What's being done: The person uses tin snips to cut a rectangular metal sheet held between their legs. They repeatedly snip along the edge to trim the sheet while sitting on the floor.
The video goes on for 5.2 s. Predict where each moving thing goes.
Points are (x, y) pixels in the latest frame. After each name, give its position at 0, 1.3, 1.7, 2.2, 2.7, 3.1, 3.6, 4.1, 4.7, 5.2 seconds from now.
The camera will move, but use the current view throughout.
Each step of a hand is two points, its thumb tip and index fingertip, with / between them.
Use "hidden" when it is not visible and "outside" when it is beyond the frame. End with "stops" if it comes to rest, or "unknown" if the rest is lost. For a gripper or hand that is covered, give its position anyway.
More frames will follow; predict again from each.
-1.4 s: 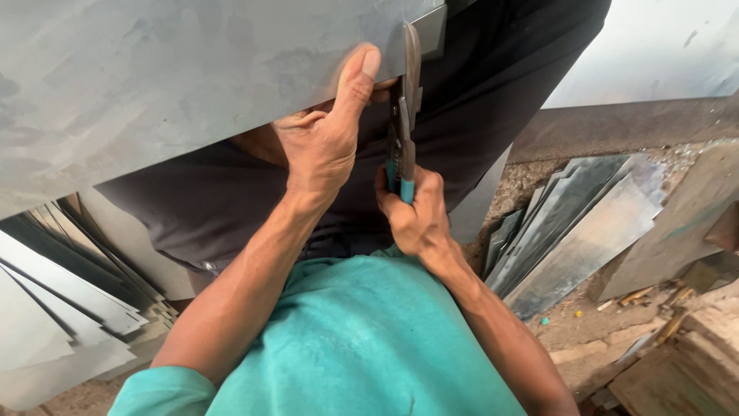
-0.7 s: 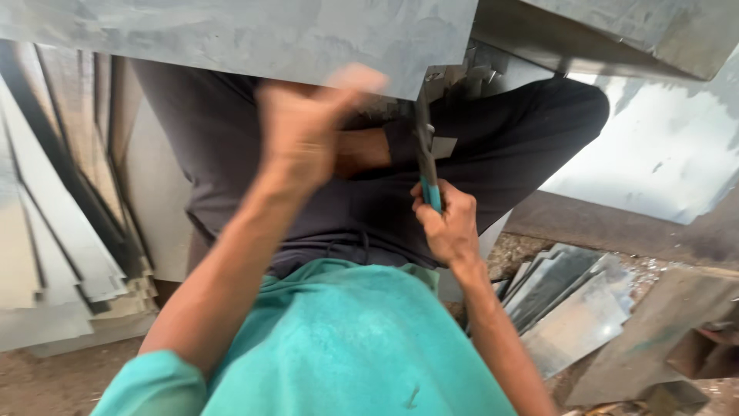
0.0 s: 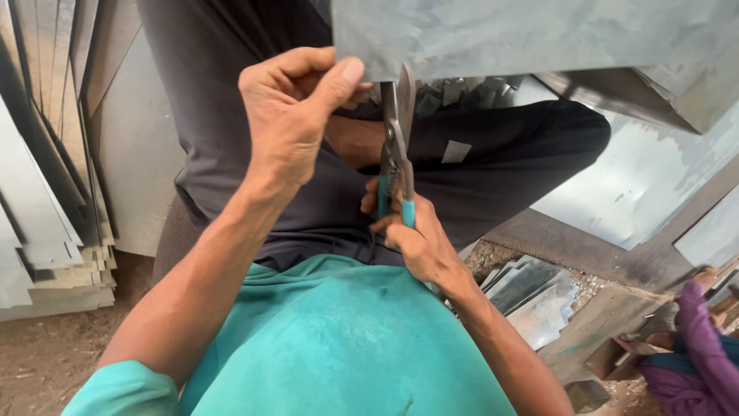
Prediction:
tin snips with teal handles: (398, 153) (472, 195) (461, 190) (490, 211) (456, 190) (403, 171) (392, 146) (401, 160) (466, 170) (456, 167)
large slotted metal sheet: (520, 32) (415, 59) (421, 52) (394, 14) (340, 1) (534, 11) (513, 0) (494, 35) (358, 30) (372, 19)
left hand: (353, 65)/(353, 56) (509, 135)/(508, 127) (507, 139)/(507, 132) (562, 148)/(534, 136) outside (347, 75)/(351, 72) (349, 81)/(347, 77) outside/(331, 38) (481, 114)/(478, 98) (484, 109)/(477, 98)
right hand: (394, 234)/(371, 187) (438, 250)/(432, 207) (431, 233)/(426, 226) (464, 251)/(457, 243) (438, 239)/(431, 236) (401, 248)/(380, 201) (387, 223)/(373, 188) (417, 222)/(404, 199) (435, 232)/(434, 189) (428, 215)/(428, 212)

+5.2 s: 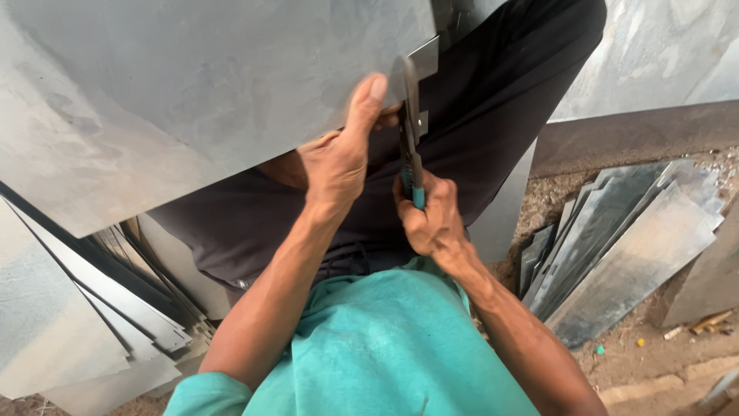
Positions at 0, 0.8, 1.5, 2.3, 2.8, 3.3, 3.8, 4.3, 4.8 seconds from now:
tin snips with teal handles: (412, 139) (402, 170) (335, 162) (391, 177) (451, 162) (443, 154) (462, 161) (451, 125) (432, 131)
large slotted metal sheet: (202, 87) (180, 91) (311, 15) (312, 67) (328, 75) (315, 71) (270, 3) hidden hidden
left hand: (370, 89)/(366, 76) (14, 192)/(27, 176) (238, 144)/(246, 136) (235, 95)/(268, 140) (454, 93)/(455, 79) (440, 91)/(437, 81) (463, 110)/(441, 87) outside outside
right hand: (405, 201)/(406, 197) (415, 222)/(415, 219) (369, 242)/(343, 199) (417, 233)/(396, 211) (424, 236)/(413, 189) (414, 210)/(417, 204) (449, 203)/(450, 193) (450, 188)/(449, 179) (433, 192)/(431, 181)

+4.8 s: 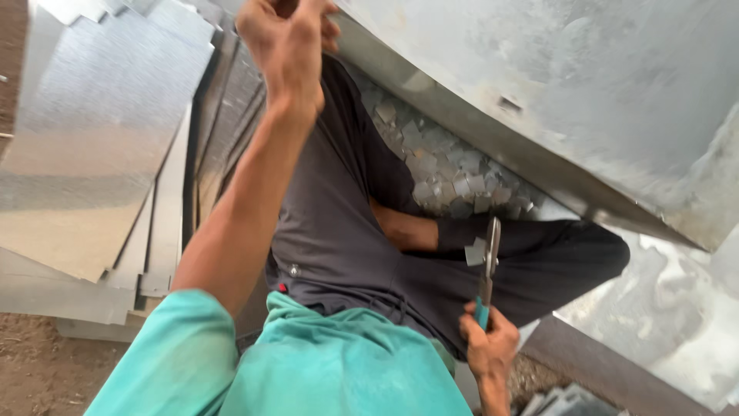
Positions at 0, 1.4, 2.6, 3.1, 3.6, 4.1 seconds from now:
tin snips with teal handles: (488, 273) (420, 235) (485, 281) (473, 288) (432, 240) (435, 239)
large slotted metal sheet: (566, 75) hidden (374, 164) (403, 145) (537, 168) (534, 176)
right hand: (466, 316)/(466, 308) (431, 293)/(425, 284) (489, 328)/(491, 321) (463, 329)/(459, 325) (422, 306)/(411, 272) (426, 294)/(422, 296)

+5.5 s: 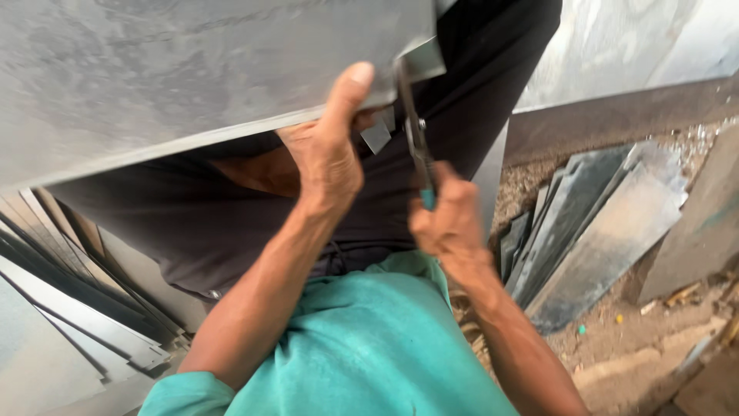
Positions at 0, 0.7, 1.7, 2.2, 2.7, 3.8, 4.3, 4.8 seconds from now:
tin snips with teal handles: (417, 139) (408, 154) (287, 158) (394, 172) (419, 159) (411, 165) (337, 173) (330, 163)
large slotted metal sheet: (202, 69) hidden outside (211, 54) (269, 99) (162, 82) (198, 105) (66, 118)
right hand: (422, 197)/(423, 183) (411, 213)/(406, 213) (325, 228)/(312, 217) (407, 233)/(385, 204) (411, 235)/(398, 187) (422, 218)/(419, 212) (367, 251)/(340, 213) (359, 234)/(348, 222)

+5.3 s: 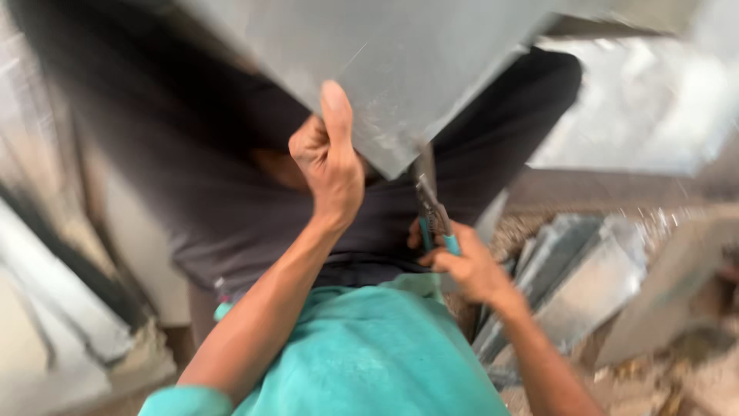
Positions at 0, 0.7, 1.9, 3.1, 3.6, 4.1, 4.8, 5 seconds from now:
tin snips with teal handles: (431, 202) (451, 184) (449, 161) (436, 249) (415, 188) (402, 147) (342, 167) (330, 163)
large slotted metal sheet: (381, 58) (444, 62) hidden hidden hidden hidden hidden hidden
left hand: (342, 91)/(339, 140) (458, 126)/(454, 116) outside (407, 230)/(394, 262) (404, 154)/(404, 152) outside (238, 108)/(243, 98) (238, 109)/(242, 100)
right hand: (433, 261)/(412, 230) (428, 250)/(417, 215) (440, 214)/(436, 206) (444, 228)/(419, 222) (382, 253)/(360, 233) (399, 226)/(385, 213) (368, 250)/(338, 207) (349, 246)/(321, 196)

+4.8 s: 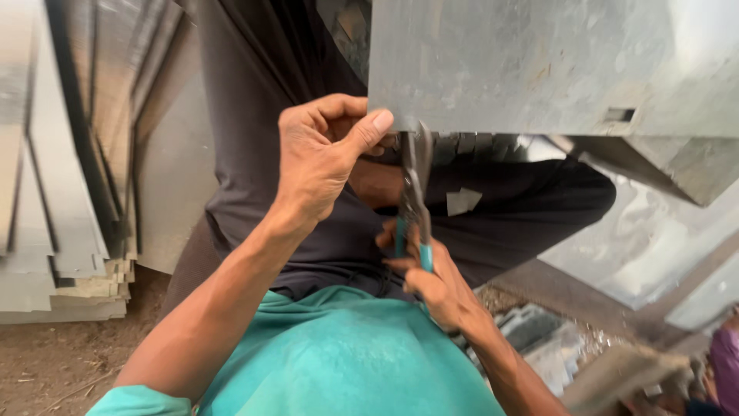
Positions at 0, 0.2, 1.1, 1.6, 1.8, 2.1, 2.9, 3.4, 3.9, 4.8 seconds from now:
tin snips with teal handles: (415, 199) (409, 192) (462, 245) (468, 246) (464, 242) (465, 241) (431, 236) (416, 213) (418, 219) (472, 238)
large slotted metal sheet: (554, 64) (527, 72) (429, 109) (412, 139) (420, 136) (430, 122) (539, 134) (522, 138) (512, 145) (426, 123)
left hand: (382, 119)/(384, 111) (385, 121)/(387, 114) (430, 144)/(409, 183) (488, 205)/(483, 192) (492, 202)/(488, 191) (509, 191)/(489, 188) (383, 154)/(385, 148) (392, 163)/(389, 163) (409, 67)/(398, 98) (501, 195)/(499, 184)
right hand: (412, 281)/(389, 230) (401, 271)/(383, 215) (447, 305)/(433, 269) (437, 304)/(433, 260) (431, 291)/(423, 279) (459, 295)/(465, 292) (427, 307)/(410, 281) (409, 289)/(396, 246) (425, 288)/(414, 271) (436, 276)/(428, 270)

